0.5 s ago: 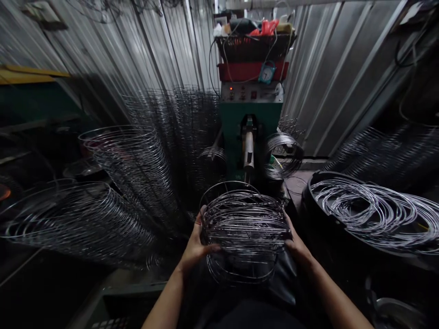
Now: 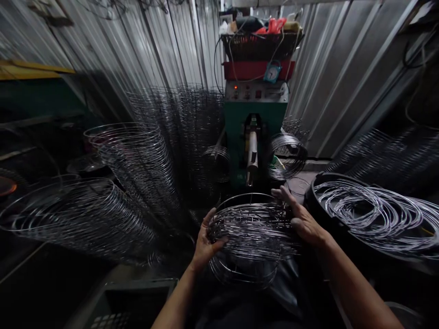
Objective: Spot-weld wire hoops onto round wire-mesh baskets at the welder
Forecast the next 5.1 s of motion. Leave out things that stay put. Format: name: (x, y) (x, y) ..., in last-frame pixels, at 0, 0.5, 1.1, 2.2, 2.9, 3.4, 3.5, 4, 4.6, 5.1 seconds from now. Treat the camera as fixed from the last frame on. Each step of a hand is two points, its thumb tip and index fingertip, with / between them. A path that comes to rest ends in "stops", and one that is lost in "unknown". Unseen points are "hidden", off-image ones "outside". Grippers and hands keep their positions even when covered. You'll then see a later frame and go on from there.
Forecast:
bundle of wire hoops with crossbars: (254, 230) (249, 231) (252, 228) (245, 227) (236, 213) (242, 211) (242, 211) (249, 219) (206, 178) (209, 157)
left hand: (227, 237)/(214, 210) (227, 239)/(204, 207) (223, 227)/(215, 215) (219, 223)/(210, 205) (224, 214)/(214, 201) (228, 220)/(218, 203) (227, 220)/(217, 205) (230, 231)/(217, 203) (185, 225)/(191, 195) (193, 150)/(186, 146)
right hand: (289, 219)/(275, 189) (238, 210)/(223, 195) (310, 242)/(293, 199) (279, 267)/(275, 199) (249, 208)/(246, 176) (251, 211)/(248, 180) (251, 209)/(247, 181) (264, 198)/(251, 177) (229, 166)/(238, 135) (219, 155)/(236, 145)

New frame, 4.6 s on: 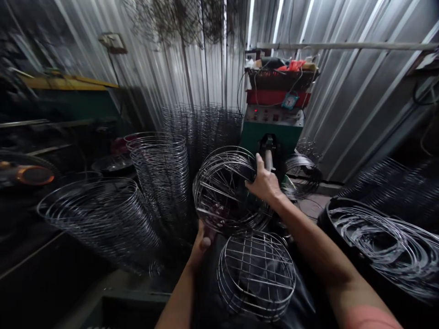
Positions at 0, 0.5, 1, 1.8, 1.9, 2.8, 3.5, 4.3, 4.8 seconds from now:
bundle of wire hoops with crossbars: (228, 190) (227, 171) (228, 170) (230, 170) (230, 170) (231, 166) (233, 162) (233, 171) (232, 172)
left hand: (208, 234)/(210, 204) (214, 163)/(206, 158) (215, 160)/(211, 154) (222, 174)/(212, 162) (222, 175)/(214, 163) (223, 171)/(227, 160) (227, 161)/(233, 158) (225, 171)/(225, 159) (224, 169)/(224, 166)
right hand: (249, 180)/(261, 153) (235, 169)/(251, 161) (234, 168)/(250, 162) (244, 164)/(249, 159) (244, 163)/(245, 158) (240, 154)/(237, 150) (240, 149)/(237, 144) (244, 160)/(247, 157) (240, 169)/(239, 166)

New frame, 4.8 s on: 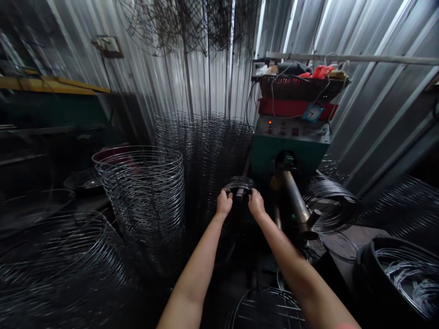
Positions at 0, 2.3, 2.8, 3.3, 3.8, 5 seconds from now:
bundle of wire hoops with crossbars: (239, 196) hidden hidden hidden (248, 220) hidden
bundle of dark wire hoops: hidden hidden hidden outside outside (231, 208)

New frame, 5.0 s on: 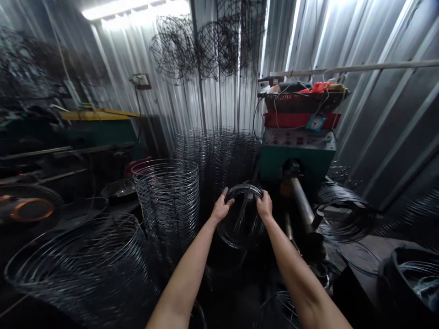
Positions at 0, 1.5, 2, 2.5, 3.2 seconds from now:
round wire-mesh basket: (285, 313) hidden outside outside outside
bundle of dark wire hoops: (242, 215) (251, 206) stops

